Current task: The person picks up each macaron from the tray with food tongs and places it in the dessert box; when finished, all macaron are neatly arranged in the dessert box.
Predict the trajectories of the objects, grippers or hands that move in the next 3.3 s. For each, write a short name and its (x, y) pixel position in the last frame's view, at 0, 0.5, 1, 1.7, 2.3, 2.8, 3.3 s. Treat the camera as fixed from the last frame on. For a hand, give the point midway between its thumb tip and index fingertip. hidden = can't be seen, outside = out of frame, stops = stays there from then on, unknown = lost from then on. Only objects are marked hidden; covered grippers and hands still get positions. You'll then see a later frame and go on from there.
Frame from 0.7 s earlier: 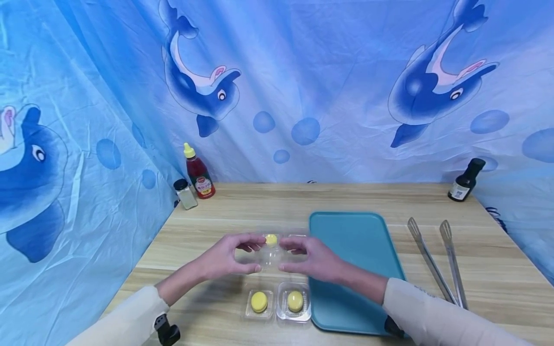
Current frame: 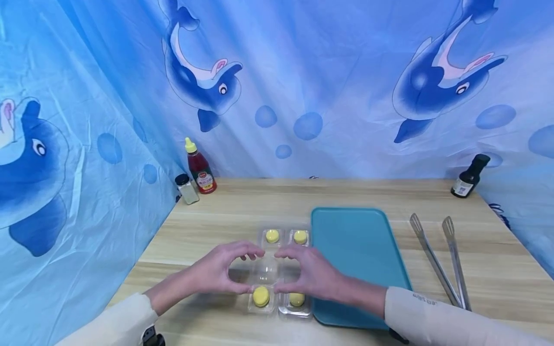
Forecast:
clear plastic dessert box lid: (264, 271) (262, 289) (261, 293) stops
left hand: (253, 276) (252, 290) (251, 296) stops
right hand: (268, 277) (266, 294) (262, 300) (261, 300) (260, 301) (260, 302) (266, 297)

